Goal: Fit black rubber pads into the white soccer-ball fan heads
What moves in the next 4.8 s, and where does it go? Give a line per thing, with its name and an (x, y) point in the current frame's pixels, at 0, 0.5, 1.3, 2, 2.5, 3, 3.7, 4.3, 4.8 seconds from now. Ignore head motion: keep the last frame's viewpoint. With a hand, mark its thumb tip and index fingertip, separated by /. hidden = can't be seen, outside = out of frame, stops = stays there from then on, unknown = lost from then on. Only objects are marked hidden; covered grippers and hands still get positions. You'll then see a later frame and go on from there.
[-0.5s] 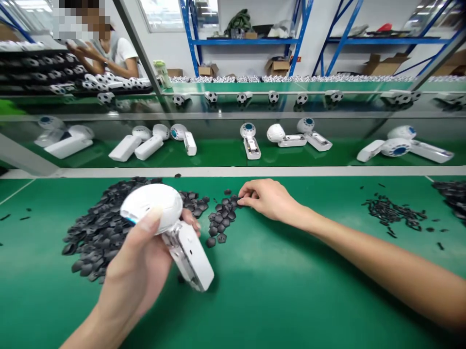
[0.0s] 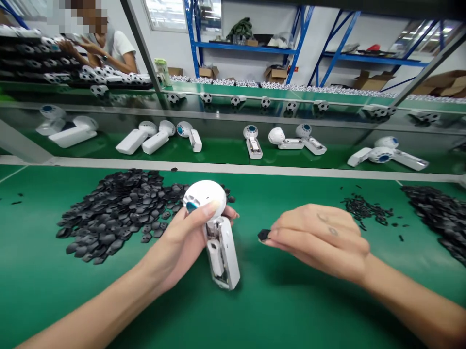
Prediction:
white soccer-ball handheld fan: (214, 229) (248, 185) (254, 185) (269, 184) (263, 188) (267, 184) (151, 116) (238, 185) (250, 222)
black pentagonal rubber pad: (264, 235) (284, 214) (292, 185) (281, 186) (279, 189) (277, 192) hidden hidden hidden
black pentagonal rubber pad: hidden hidden hidden hidden hidden hidden hidden (261, 215) (250, 197)
left hand: (222, 199)/(226, 203) (254, 148)/(251, 159) (255, 152)/(250, 153) (289, 170)/(270, 167) (286, 190)/(272, 171) (292, 185)/(274, 161) (204, 56)/(149, 52) (267, 157)/(250, 152) (265, 166)/(254, 177)
right hand: (271, 234)/(271, 247) (298, 219)/(291, 228) (301, 184)/(295, 195) (279, 187)/(288, 201) (288, 188)/(277, 167) (273, 207)/(267, 154) (226, 211)/(228, 212) (267, 217)/(265, 228) (252, 196)/(255, 203)

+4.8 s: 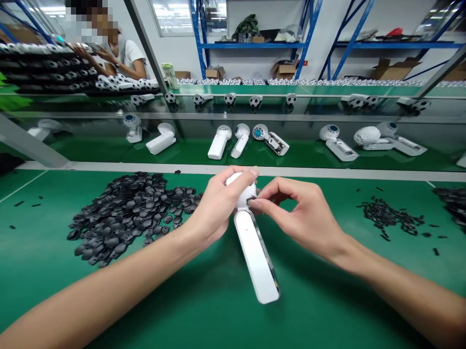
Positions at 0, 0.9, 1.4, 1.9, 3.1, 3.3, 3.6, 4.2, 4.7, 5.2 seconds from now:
white soccer-ball handheld fan: (250, 231) (257, 235) (178, 149) (193, 160) (241, 197) (243, 207) (244, 220) (237, 238) (220, 212) (126, 132)
black pentagonal rubber pad: (251, 203) (261, 208) (178, 132) (196, 146) (248, 220) hidden hidden hidden hidden hidden
black pentagonal rubber pad: hidden hidden hidden (236, 230) (274, 199) (262, 208) (259, 209) (252, 212) (244, 215) (113, 89)
left hand: (267, 169)/(255, 180) (269, 178)/(261, 187) (175, 74)/(166, 90) (196, 100)/(186, 108) (248, 171)/(259, 189) (244, 200)/(261, 197) (259, 222)/(271, 214) (275, 239)/(274, 252) (218, 172)/(232, 195) unknown
right hand: (253, 201)/(256, 209) (247, 209)/(269, 207) (231, 228)/(228, 227) (228, 235)/(229, 233) (259, 209)/(277, 207) (248, 224)/(273, 218) (244, 247)/(276, 231) (249, 275)/(276, 219) (244, 206)/(272, 200) (237, 203)/(235, 202)

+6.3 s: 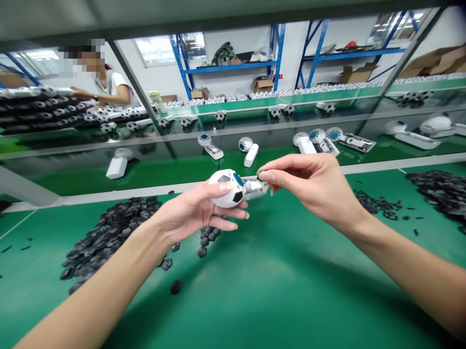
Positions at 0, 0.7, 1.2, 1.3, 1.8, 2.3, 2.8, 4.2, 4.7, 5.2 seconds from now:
white soccer-ball handheld fan: (234, 189) (229, 168) (223, 168) (220, 167) (201, 153) (204, 159) (200, 133) hidden hidden (226, 153)
black pentagonal rubber pad: (261, 176) (244, 196) hidden hidden hidden hidden hidden hidden hidden hidden
black pentagonal rubber pad: hidden hidden hidden hidden hidden hidden (240, 193) hidden hidden (226, 185)
left hand: (240, 185)/(240, 188) (233, 179)/(246, 182) (247, 191)/(237, 189) (241, 185)/(233, 185) (227, 166)/(221, 152) (213, 158)/(202, 129) (231, 179)/(222, 161) unknown
right hand: (259, 174)/(261, 175) (239, 196)/(252, 204) (246, 200)/(237, 207) (250, 189)/(241, 192) (238, 220)/(233, 218) (231, 219)/(231, 228) (233, 198)/(237, 202) unknown

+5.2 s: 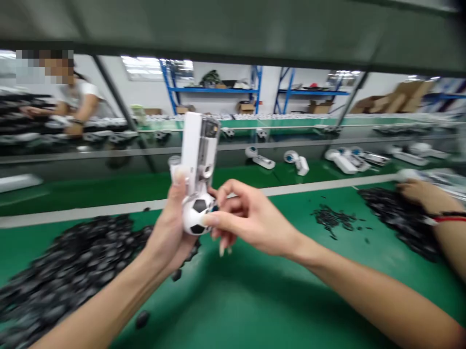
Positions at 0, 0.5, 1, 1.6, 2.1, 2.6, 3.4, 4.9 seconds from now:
white soccer-ball handheld fan: (199, 176) (196, 184) (231, 196) (233, 201) (174, 172) (233, 184) stops
white soccer-ball handheld fan: (175, 165) (175, 165) (175, 165) (175, 165) (175, 165) (215, 170) (97, 201) (193, 212)
black pentagonal rubber pad: (199, 206) (194, 209) (206, 238) (210, 238) hidden hidden hidden hidden
black pentagonal rubber pad: hidden hidden hidden hidden hidden hidden (204, 239) (215, 203)
left hand: (187, 169)/(213, 199) (194, 183)/(208, 197) (200, 213)/(225, 221) (207, 220)/(225, 220) (175, 162)/(169, 166) (221, 156)/(217, 157) (178, 156)/(173, 162) (210, 188)/(210, 185)
right hand: (185, 232)/(217, 211) (207, 209)/(224, 207) (189, 259)/(189, 223) (182, 257)/(190, 222) (219, 219)/(215, 218) (219, 230)/(214, 231) (206, 236)/(206, 240) (209, 200)/(223, 209)

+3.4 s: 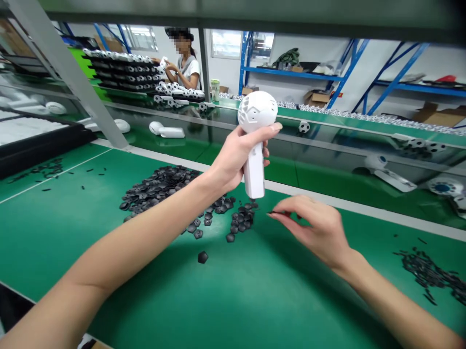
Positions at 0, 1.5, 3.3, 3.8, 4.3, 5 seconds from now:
white soccer-ball handheld fan: (256, 141) (335, 186) (305, 176) (307, 178) (277, 180) (238, 149)
black pentagonal rubber pad: (270, 213) (308, 185) (281, 177) (281, 177) (281, 168) (249, 117)
left hand: (281, 125)/(270, 131) (304, 168)/(294, 166) (303, 176)/(283, 164) (303, 177)/(282, 165) (294, 169)/(281, 156) (270, 117)/(251, 115)
right hand: (272, 211)/(272, 216) (310, 180)/(308, 194) outside outside unknown

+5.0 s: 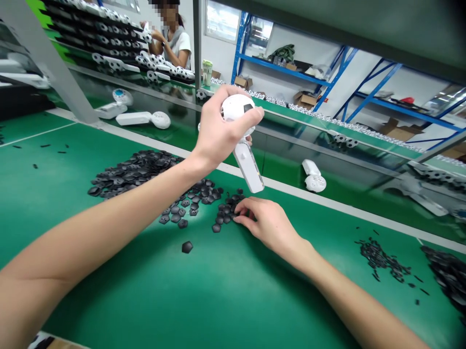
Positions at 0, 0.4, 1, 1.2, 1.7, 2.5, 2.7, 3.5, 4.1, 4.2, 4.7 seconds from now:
white soccer-ball handheld fan: (243, 138) (244, 141) (265, 181) (263, 183) (271, 212) (276, 221) (275, 216) (282, 209) (271, 175) stops
black pentagonal rubber pad: (248, 108) (248, 113) (276, 163) (274, 165) (269, 170) (276, 179) (285, 183) (298, 173) hidden hidden hidden
black pentagonal rubber pad: hidden hidden (275, 222) (294, 192) (275, 190) (277, 196) (281, 198) (293, 192) hidden hidden hidden
black pentagonal rubber pad: hidden hidden hidden hidden hidden hidden hidden hidden (219, 225) (219, 227) (244, 221)
left hand: (270, 111)/(250, 106) (271, 114)/(252, 111) (295, 165)/(278, 157) (293, 163)/(279, 163) (284, 162)/(271, 173) (288, 169)/(274, 181) (293, 168)/(282, 181) (309, 154)/(292, 175) (304, 171)/(289, 167) (305, 173)/(289, 169) (302, 170)/(289, 167)
right hand: (237, 218)/(235, 216) (234, 218)/(236, 217) (281, 223)/(278, 234) (294, 193)/(295, 197) (274, 191)/(276, 195) (268, 197)/(283, 201) (270, 199)/(287, 202) (289, 190)/(303, 196) (225, 227)/(218, 224) (224, 227)/(218, 226) (250, 223)/(243, 225)

